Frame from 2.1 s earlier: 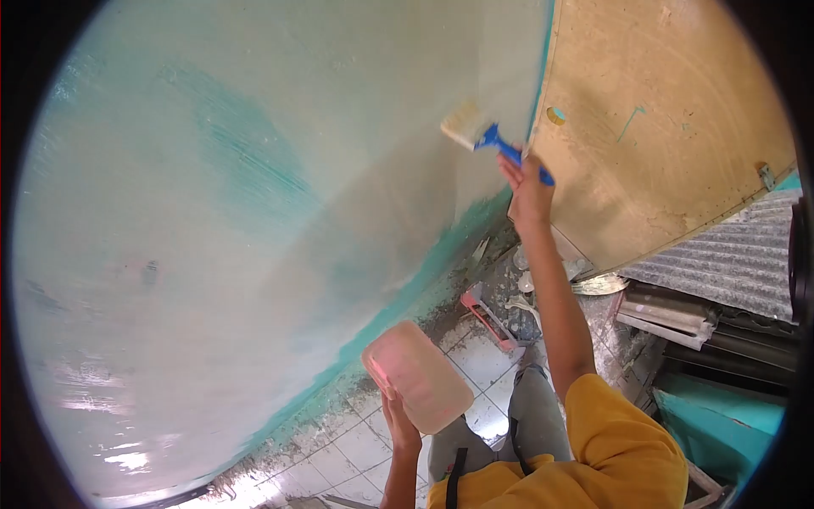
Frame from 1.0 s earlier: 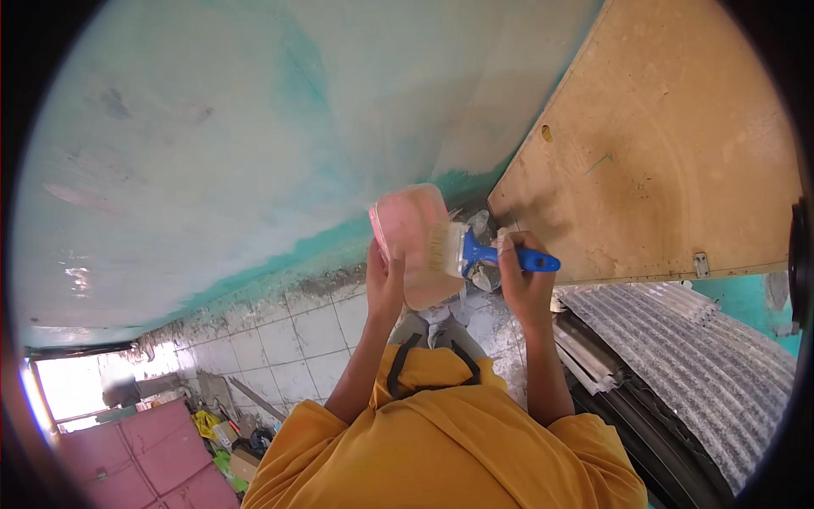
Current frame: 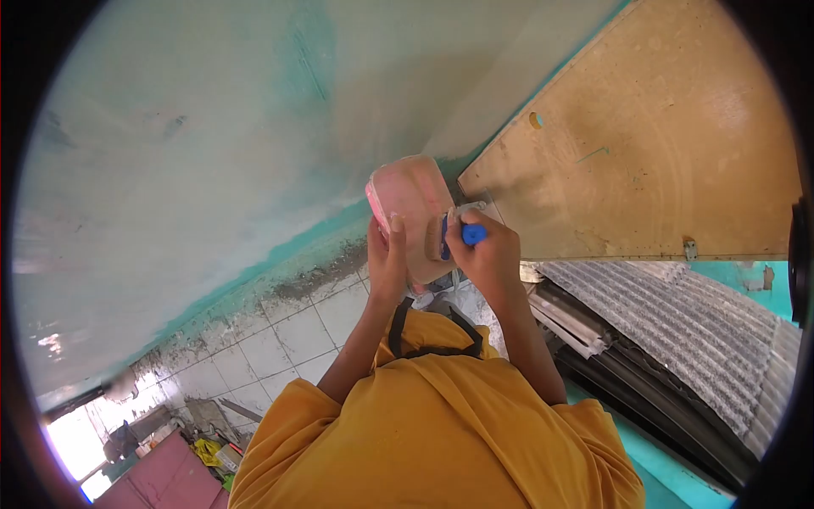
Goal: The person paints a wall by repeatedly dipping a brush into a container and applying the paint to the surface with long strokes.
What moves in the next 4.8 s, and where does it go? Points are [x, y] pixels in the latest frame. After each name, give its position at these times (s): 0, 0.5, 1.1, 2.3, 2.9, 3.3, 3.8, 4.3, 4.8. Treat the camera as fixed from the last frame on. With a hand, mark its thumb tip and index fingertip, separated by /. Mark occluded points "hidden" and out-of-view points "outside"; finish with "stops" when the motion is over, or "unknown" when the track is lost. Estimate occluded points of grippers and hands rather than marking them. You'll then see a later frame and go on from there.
blue-handled paintbrush: [453, 235] [428, 215] [419, 216] [525, 234] [577, 217] [585, 101] [550, 79] outside hidden
pink plastic paint container: [412, 216] [415, 223] [411, 222] [457, 251] [486, 251] [451, 235] [419, 215] [446, 212] [449, 211]
left hand: [397, 218]/[387, 208] [389, 211]/[395, 207] [387, 206]/[393, 207] [432, 246]/[428, 236] [465, 249]/[456, 237] [423, 234]/[421, 224] [389, 207]/[393, 204] [418, 213]/[420, 205] [423, 212]/[425, 204]
right hand: [454, 222]/[464, 229] [423, 200]/[436, 207] [413, 200]/[426, 205] [537, 220]/[544, 236] [593, 202]/[589, 215] [614, 114]/[600, 111] [570, 86]/[559, 82] [648, 12]/[630, 0] unknown

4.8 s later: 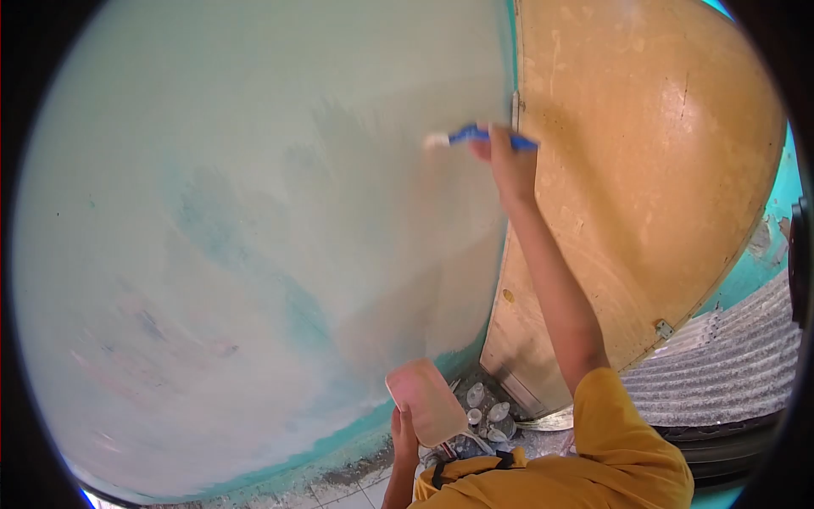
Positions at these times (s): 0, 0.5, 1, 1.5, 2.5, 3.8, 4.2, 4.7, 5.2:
blue-handled paintbrush: [476, 135] [475, 255] [467, 129] [474, 292] [470, 205] [451, 302] [416, 140] [441, 307] [396, 180]
pink plastic paint container: [426, 401] [425, 400] [414, 410] [402, 420] [398, 416] [384, 419] [383, 419] [384, 424] [386, 428]
left hand: [402, 406]/[410, 399] [401, 402]/[410, 396] [389, 413]/[399, 408] [378, 420]/[386, 417] [373, 416]/[382, 413] [360, 419]/[370, 416] [358, 419]/[373, 415] [358, 423]/[368, 419] [360, 429]/[372, 423]
right hand: [492, 125]/[480, 133] [489, 252]/[480, 251] [493, 131]/[477, 124] [487, 289]/[478, 288] [490, 203]/[479, 202] [466, 301]/[458, 298] [437, 141]/[422, 140] [454, 305]/[446, 303] [420, 180]/[406, 175]

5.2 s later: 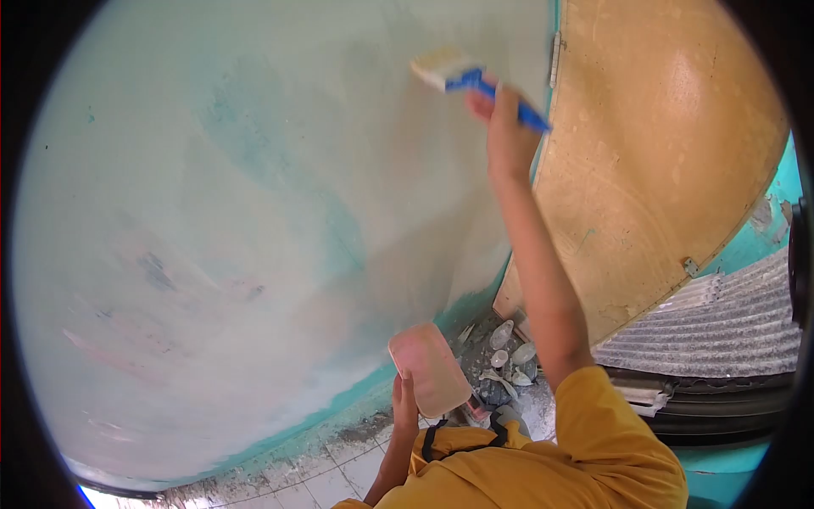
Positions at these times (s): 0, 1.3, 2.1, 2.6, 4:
blue-handled paintbrush: [473, 83] [432, 235] [419, 286] [384, 177] [493, 341]
pink plastic paint container: [430, 369] [417, 377] [403, 384] [403, 381] [456, 329]
left hand: [404, 372]/[412, 366] [393, 380]/[400, 374] [378, 388]/[385, 381] [378, 386]/[388, 380] [445, 331]/[430, 319]
right hand: [502, 84]/[482, 81] [445, 231]/[437, 235] [423, 285]/[424, 284] [393, 184]/[391, 188] [492, 332]/[499, 337]

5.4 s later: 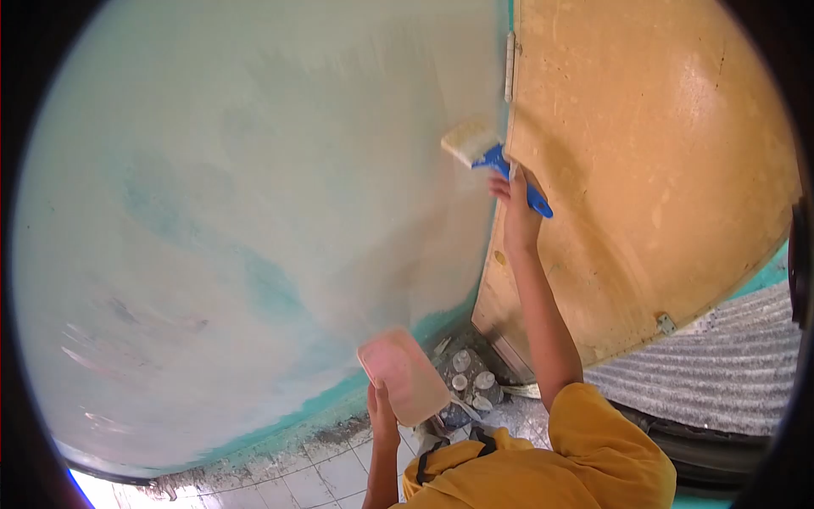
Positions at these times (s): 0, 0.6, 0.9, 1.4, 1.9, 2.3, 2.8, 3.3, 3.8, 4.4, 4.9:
blue-handled paintbrush: [495, 160] [491, 163] [498, 40] [493, 158] [479, 169] [481, 167] [473, 240] [496, 135] [484, 245] [492, 156] [502, 73]
pink plastic paint container: [404, 375] [429, 379] [428, 379] [429, 384] [429, 381] [426, 386] [421, 392] [427, 385] stops
left hand: [377, 383]/[384, 374] [403, 390]/[409, 381] [403, 390]/[410, 380] [406, 395]/[412, 387] [408, 393]/[414, 382] [404, 397]/[412, 388] [399, 402]/[404, 391] [404, 396]/[410, 385] [406, 399]/[411, 388] [411, 390]/[416, 380] [405, 394]/[414, 386]
right hand: [514, 168]/[502, 164] [505, 158]/[496, 169] [523, 42]/[504, 39] [506, 151]/[494, 159] [495, 169]/[484, 162] [492, 159]/[478, 165] [484, 239]/[475, 233] [514, 136]/[497, 129] [492, 240]/[485, 239] [507, 158]/[494, 154] [517, 60]/[501, 66]

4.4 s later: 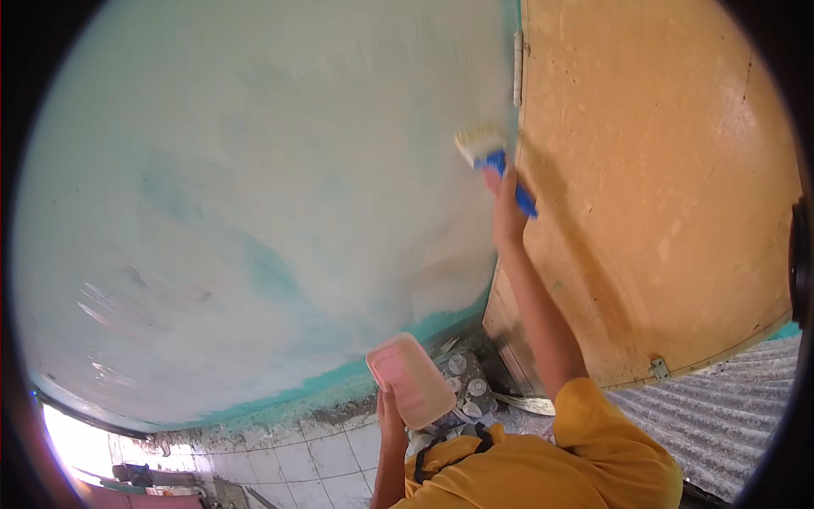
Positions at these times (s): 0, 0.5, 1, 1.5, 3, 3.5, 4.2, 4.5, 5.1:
blue-handled paintbrush: [495, 163] [501, 75] [502, 181] [508, 22] [513, 107] [491, 252] [457, 364] [463, 342] [517, 278]
pink plastic paint container: [411, 379] [407, 382] [395, 387] [404, 388] [419, 386] [410, 381] [424, 362] [421, 364] [415, 366]
left hand: [384, 386]/[396, 377] [379, 389]/[393, 383] [367, 392]/[380, 386] [376, 392]/[389, 386] [395, 391]/[404, 384] [384, 388]/[392, 378] [413, 366]/[399, 361] [408, 367]/[396, 362] [394, 375]/[394, 365]
right hand: [509, 167]/[499, 160] [516, 62]/[502, 68] [514, 176]/[505, 176] [527, 14]/[514, 12] [523, 98]/[514, 101] [498, 248]/[497, 242] [456, 352]/[464, 356] [462, 328]/[478, 334] [535, 267]/[521, 270]

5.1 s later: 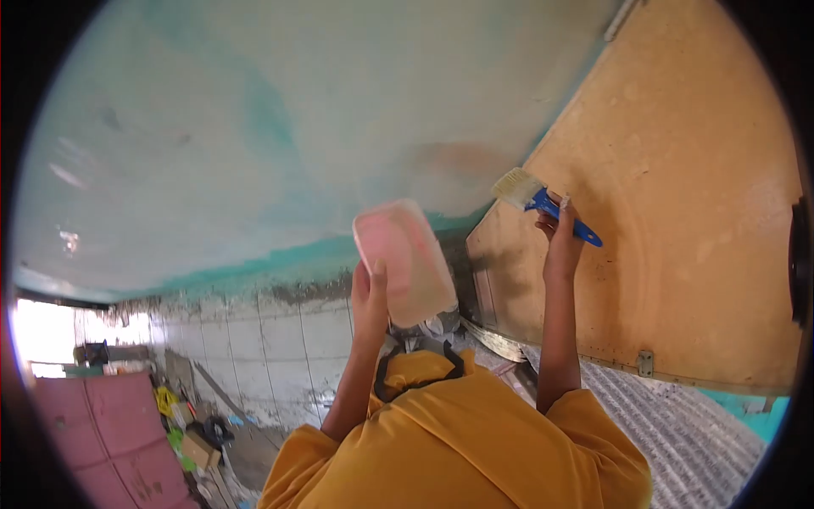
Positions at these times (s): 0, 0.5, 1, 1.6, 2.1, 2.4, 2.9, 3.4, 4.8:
blue-handled paintbrush: [544, 204] [521, 162] [570, 91] [522, 149] [501, 177] [516, 134] [492, 181] [507, 151] [478, 140]
pink plastic paint container: [404, 261] [396, 277] [390, 277] [387, 283] [386, 282] [387, 283] [384, 284] [382, 275] [342, 263]
left hand: [379, 264]/[379, 253] [367, 280]/[374, 269] [361, 278]/[371, 267] [362, 281]/[372, 276] [359, 280]/[370, 274] [358, 283]/[369, 279] [355, 285]/[366, 279] [355, 273]/[368, 271] [318, 250]/[332, 252]
right hand: [568, 200]/[550, 197] [534, 165]/[528, 160] [588, 95]/[574, 85] [533, 148]/[520, 145] [510, 175]/[504, 171] [529, 133]/[522, 130] [502, 177]/[498, 174] [528, 165]/[518, 154] [497, 160]/[490, 149]

